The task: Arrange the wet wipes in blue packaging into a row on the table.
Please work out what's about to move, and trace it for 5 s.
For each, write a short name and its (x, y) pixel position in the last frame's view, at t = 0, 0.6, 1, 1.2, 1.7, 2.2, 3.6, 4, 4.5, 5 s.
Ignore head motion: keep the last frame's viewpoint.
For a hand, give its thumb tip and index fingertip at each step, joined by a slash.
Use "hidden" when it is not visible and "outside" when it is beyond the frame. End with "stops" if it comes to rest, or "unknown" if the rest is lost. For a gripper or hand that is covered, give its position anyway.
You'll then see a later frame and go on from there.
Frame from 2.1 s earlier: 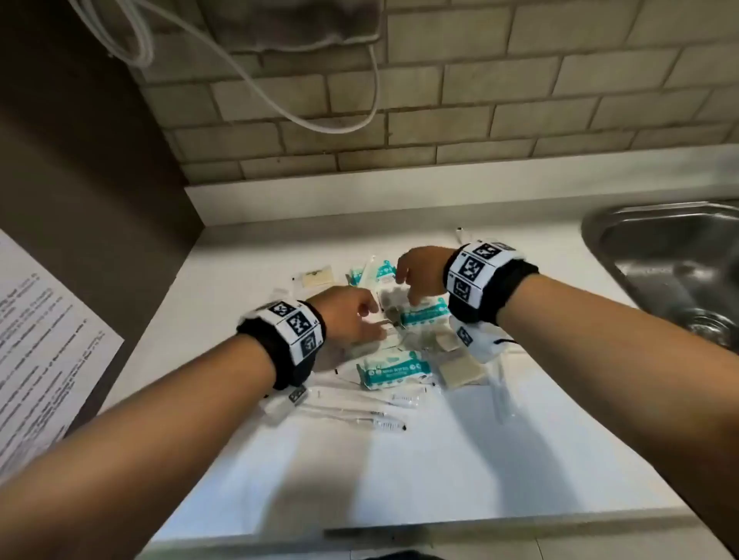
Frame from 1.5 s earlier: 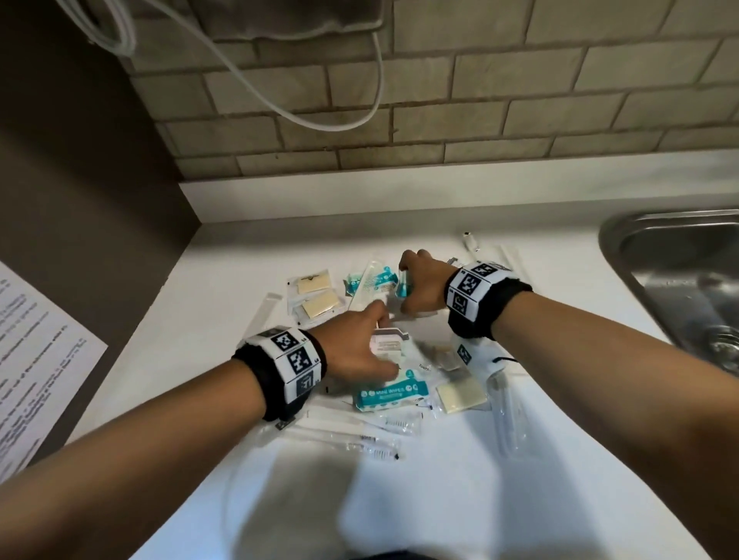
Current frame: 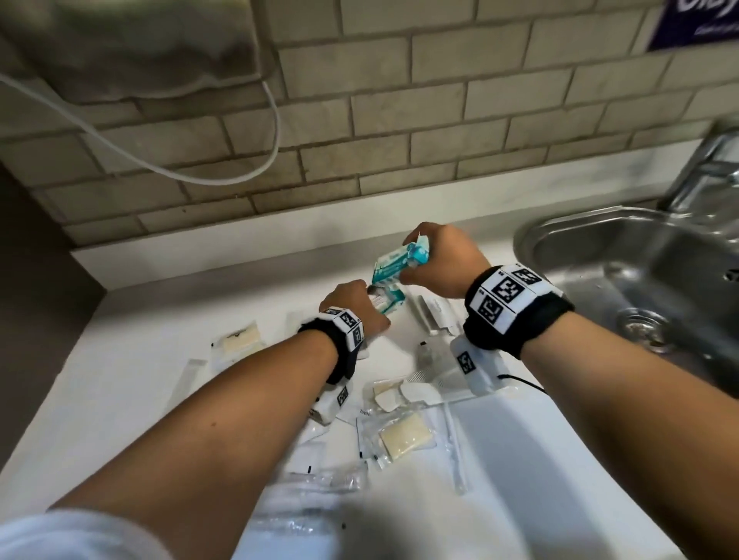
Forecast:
blue wet wipes pack: (400, 261) (209, 289) (118, 335) (110, 338) (130, 333) (122, 359) (114, 366) hidden hidden hidden
blue wet wipes pack: (387, 299) (112, 346) (57, 431) (69, 414) (79, 402) (66, 419) outside stops
blue wet wipes pack: hidden hidden (32, 391) (38, 383) hidden hidden (19, 426) (22, 388) outside (27, 417)
blue wet wipes pack: hidden hidden hidden hidden hidden hidden (53, 425) (63, 388) (95, 360) (109, 371)
left hand: (390, 322)/(375, 304) (156, 358)/(130, 352) (76, 393)/(70, 418) (83, 393)/(91, 403) (117, 409)/(93, 379) (89, 430)/(100, 391) (76, 431)/(67, 402) (80, 386)/(82, 380) (45, 376)/(57, 385) (63, 410)/(45, 385)
right hand: (402, 276)/(407, 251) (215, 307)/(215, 275) (121, 345)/(150, 318) (112, 351)/(145, 318) (140, 345)/(154, 317) (136, 376)/(138, 350) (128, 361)/(121, 357) (68, 433)/(51, 385) (114, 361)/(97, 345) (124, 362)/(114, 347)

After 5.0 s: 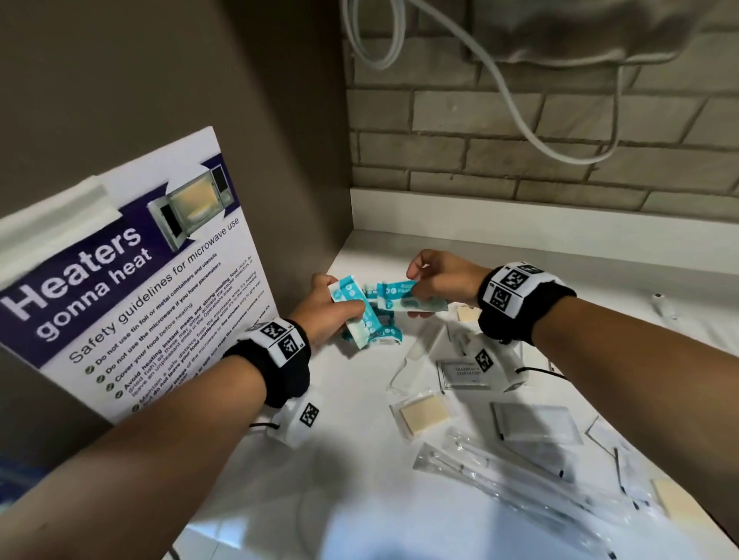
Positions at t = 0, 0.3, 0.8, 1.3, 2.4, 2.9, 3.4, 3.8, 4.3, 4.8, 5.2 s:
blue wet wipes pack: hidden hidden hidden (378, 290) (354, 283) (354, 283) (365, 283) stops
blue wet wipes pack: (383, 336) (383, 336) (383, 336) (377, 321) (380, 323) (373, 320) (367, 318) (366, 318) (368, 320) (345, 314) (345, 314)
blue wet wipes pack: (378, 308) (378, 308) (378, 308) (378, 308) hidden hidden (365, 298) (363, 297) (363, 297) (377, 302) (377, 302)
blue wet wipes pack: (354, 309) (351, 295) (368, 298) (374, 348) (360, 345) (360, 345) (360, 345) (360, 345) (360, 345) (351, 351) (340, 346)
blue wet wipes pack: (410, 298) (398, 327) (359, 373) (360, 377) (360, 377) (360, 377) (360, 377) (360, 377) (360, 377) (362, 384) (354, 373)
left hand: (357, 313)/(344, 288) (348, 301)/(351, 284) (345, 295)/(354, 287) (371, 328)/(370, 307) (369, 332)/(368, 323) (380, 355)/(370, 340) (358, 306)/(345, 292) (360, 310)/(351, 296) (358, 308)/(344, 288) (369, 371)/(335, 349) (353, 364)/(317, 363)
right hand: (411, 295)/(411, 279) (395, 326)/(386, 322) (363, 374)/(369, 363) (390, 293)/(385, 279) (376, 322)/(363, 311) (361, 322)/(350, 311) (377, 292)/(377, 285) (375, 289)/(372, 280) (374, 289)/(373, 281) (368, 352)/(353, 340) (360, 339)/(348, 333)

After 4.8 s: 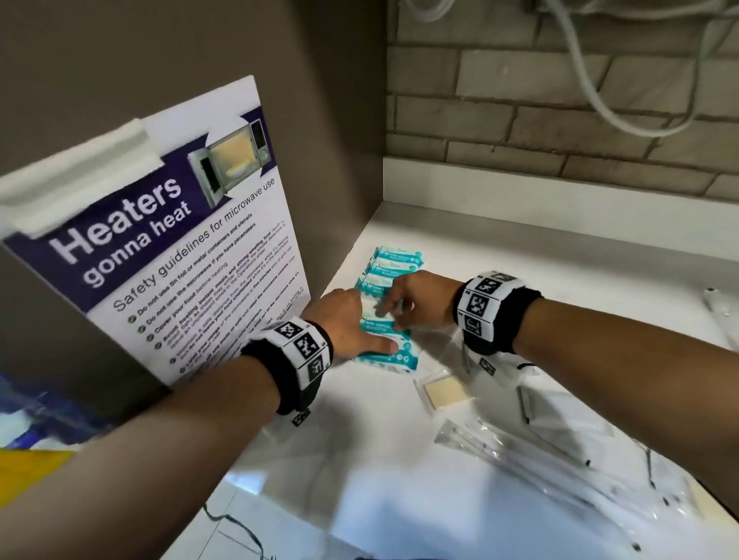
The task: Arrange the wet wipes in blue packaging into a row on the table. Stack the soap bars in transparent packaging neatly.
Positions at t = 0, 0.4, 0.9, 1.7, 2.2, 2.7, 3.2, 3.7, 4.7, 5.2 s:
blue wet wipes pack: (381, 323) (370, 315) (367, 308) stops
blue wet wipes pack: (389, 357) (381, 345) (375, 335) stops
soap bar in clear wrapper: (446, 391) (446, 391) (446, 391) (446, 391) (459, 383) (450, 359) (470, 324) (492, 327) (663, 392) (685, 368)
soap bar in clear wrapper: hidden hidden hidden (505, 321) (515, 321) (525, 314) (523, 332) (558, 316) outside outside
soap bar in clear wrapper: hidden hidden hidden (728, 503) (728, 503) (728, 503) (728, 503) (728, 503) (728, 503) (706, 496)
left hand: (395, 344)/(363, 320) (379, 337)/(342, 333) (369, 326)/(337, 324) (420, 310)/(404, 291) (465, 400)/(456, 361) (472, 366)/(463, 334) (487, 303)/(485, 305) (489, 278)/(493, 310) (705, 371)/(667, 357) (684, 370)/(677, 340)
right hand: (394, 325)/(380, 313) (387, 312)/(374, 305) (380, 306)/(370, 302) (469, 279)/(452, 276) (515, 316)/(505, 302) (522, 325)/(513, 300) (523, 347)/(516, 318) (542, 320)/(549, 299) (693, 429)/(684, 385) outside/(697, 469)

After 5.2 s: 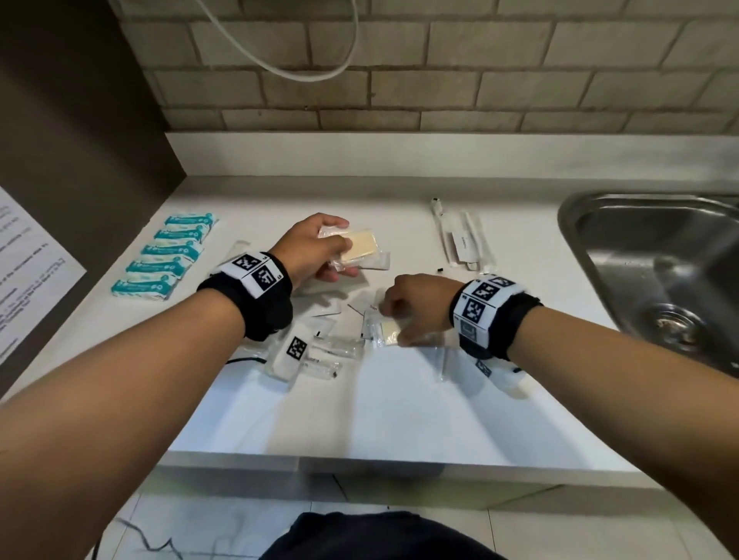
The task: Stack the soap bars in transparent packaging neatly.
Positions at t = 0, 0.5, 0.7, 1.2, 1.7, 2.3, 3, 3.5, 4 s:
soap bar in clear wrapper: (357, 246) (349, 255) (339, 254) (343, 257) (337, 261) (262, 256) (208, 267) (210, 260) (193, 269)
soap bar in clear wrapper: (357, 244) (349, 253) (339, 252) (344, 255) (336, 257) (255, 254) (193, 265) (196, 257) (176, 266)
soap bar in clear wrapper: (390, 330) (392, 286) (392, 266) (389, 297) (379, 221) (282, 238) (240, 318) (255, 305) (233, 273)
left hand: (349, 246)/(350, 228) (338, 251)/(349, 235) (327, 250)/(340, 233) (331, 251)/(343, 236) (321, 254)/(338, 243) (256, 245)/(275, 239) (209, 272)/(214, 259) (207, 264)/(209, 245) (194, 246)/(217, 258)
right hand: (399, 339)/(386, 315) (401, 299)/(402, 289) (396, 275)/(396, 268) (392, 318)/(402, 304) (370, 251)/(375, 239) (272, 270)/(265, 224) (206, 295)/(237, 247) (249, 314)/(253, 295) (229, 287)/(220, 260)

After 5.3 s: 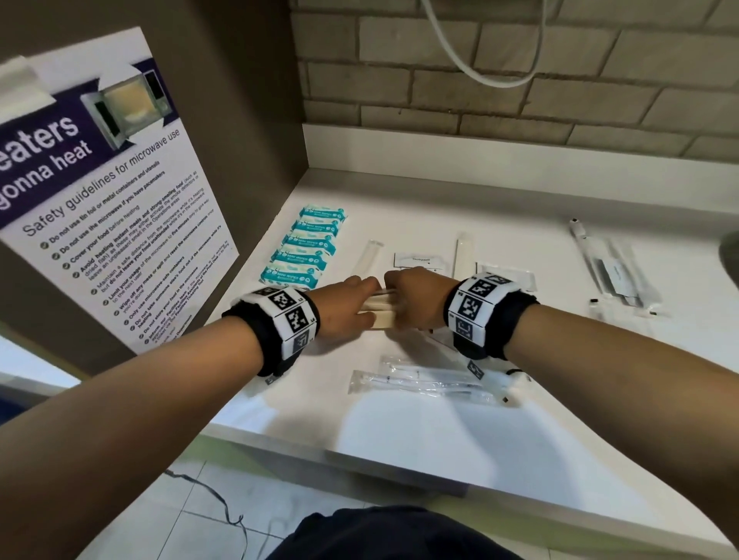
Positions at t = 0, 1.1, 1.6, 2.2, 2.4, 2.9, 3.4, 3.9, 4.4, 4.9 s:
soap bar in clear wrapper: (379, 312) (373, 312) (375, 309) (339, 239) (347, 239) (398, 261) (384, 294) (381, 284) (380, 283) (385, 227)
soap bar in clear wrapper: (379, 312) (373, 312) (358, 280) (339, 239) (347, 239) (398, 261) (384, 294) (381, 284) (380, 283) (385, 227)
soap bar in clear wrapper: (380, 318) (374, 318) (359, 283) (339, 239) (347, 239) (398, 261) (384, 296) (381, 287) (380, 285) (385, 227)
comb in clear wrapper: (366, 259) (366, 259) (366, 259) (355, 288) (368, 288) (448, 305) hidden hidden hidden hidden
left hand: (375, 316)/(374, 298) (369, 326)/(362, 302) (378, 325)/(369, 305) (337, 249)/(329, 225) (345, 250)/(336, 225) (397, 269)/(391, 245) (383, 308)/(381, 282) (377, 300)/(376, 280) (375, 287)/(372, 269) (381, 231)/(369, 211)
right hand: (399, 323)/(395, 301) (387, 330)/(382, 301) (376, 332)/(378, 305) (365, 297)/(343, 273) (379, 306)/(356, 284) (448, 308)/(438, 285) (398, 309)/(389, 288) (390, 294)/(386, 283) (395, 290)/(396, 281) (397, 239)/(402, 220)

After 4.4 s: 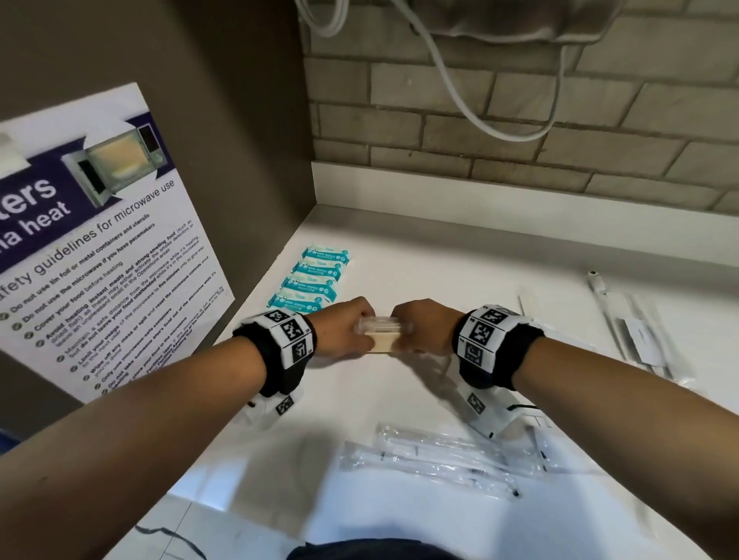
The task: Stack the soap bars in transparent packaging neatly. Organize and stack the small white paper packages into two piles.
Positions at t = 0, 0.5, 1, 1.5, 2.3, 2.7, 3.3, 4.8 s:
soap bar in clear wrapper: (380, 337) (388, 277) (387, 274) (391, 277) (404, 277) (395, 277) stops
soap bar in clear wrapper: (380, 337) (388, 277) (387, 274) (391, 277) (404, 277) (395, 277) stops
soap bar in clear wrapper: (380, 339) (388, 277) (387, 272) (391, 275) (404, 276) (396, 275) stops
white printed sachet: (496, 355) (496, 355) (496, 355) (496, 355) (496, 355) (503, 354) (513, 352) (537, 324)
plain white sachet: hidden hidden (500, 392) (500, 392) (500, 392) (500, 392) (495, 385) (555, 312)
left hand: (374, 343)/(372, 321) (383, 282)/(373, 259) (379, 264)/(359, 242) (383, 271)/(364, 249) (420, 260)/(402, 245) (506, 371)/(511, 360) (491, 373)/(489, 360) (517, 311)/(529, 299)
right hand: (396, 347)/(397, 336) (400, 290)/(406, 270) (393, 276)/(409, 259) (397, 279)/(406, 275) (430, 288)/(436, 275) (522, 424)/(510, 387) (527, 376)/(516, 378) (578, 488)/(555, 434)

